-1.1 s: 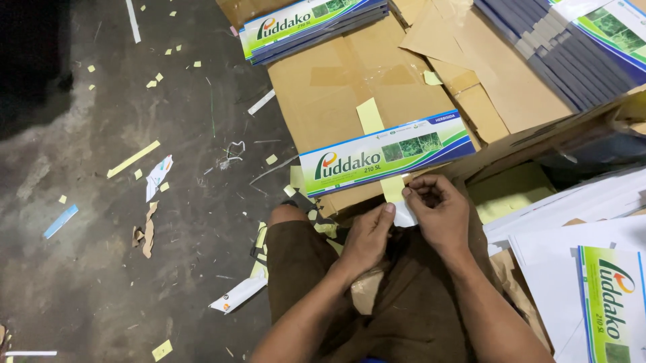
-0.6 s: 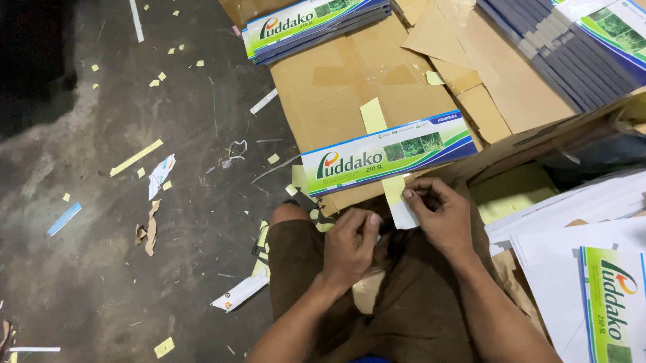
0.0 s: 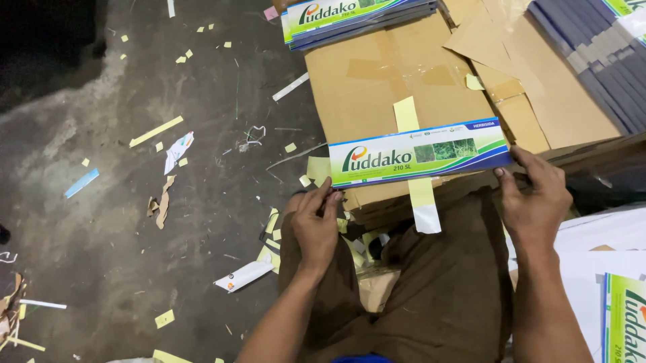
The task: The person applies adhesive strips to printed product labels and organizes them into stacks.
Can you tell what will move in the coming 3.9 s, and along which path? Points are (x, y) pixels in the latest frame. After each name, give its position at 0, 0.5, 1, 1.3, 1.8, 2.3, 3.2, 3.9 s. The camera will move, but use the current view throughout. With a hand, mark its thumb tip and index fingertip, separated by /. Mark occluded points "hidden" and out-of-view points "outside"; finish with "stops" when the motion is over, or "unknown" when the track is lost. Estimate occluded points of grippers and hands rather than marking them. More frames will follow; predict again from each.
left hand: (337, 195)/(325, 177) (337, 194)/(331, 183) (337, 194)/(331, 183) (350, 196)/(332, 180) (399, 191)/(410, 174) (401, 189)/(412, 177) (409, 183)/(406, 154) (408, 181)/(409, 161)
right hand: (500, 172)/(515, 151) (499, 172)/(513, 153) (501, 170)/(510, 155) (501, 170)/(508, 156) (512, 171)/(505, 149) (416, 112)/(403, 86) (435, 171)/(421, 156) (458, 189)/(424, 164)

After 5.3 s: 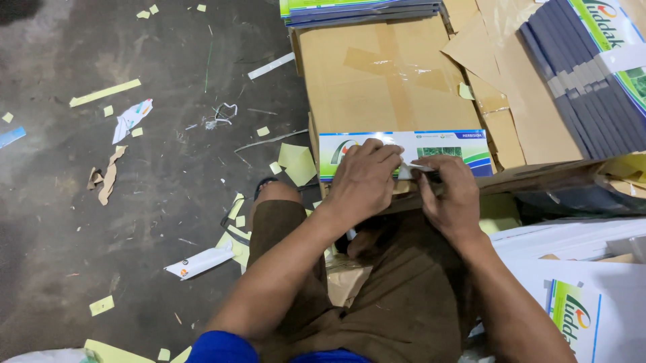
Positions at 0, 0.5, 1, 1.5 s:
left hand: (392, 175)/(401, 159) (401, 178)/(399, 163) (405, 170)/(401, 159) (405, 167)/(399, 164)
right hand: (421, 176)/(422, 162) (420, 169)/(426, 162) (417, 166)/(430, 155) (416, 153)/(428, 145)

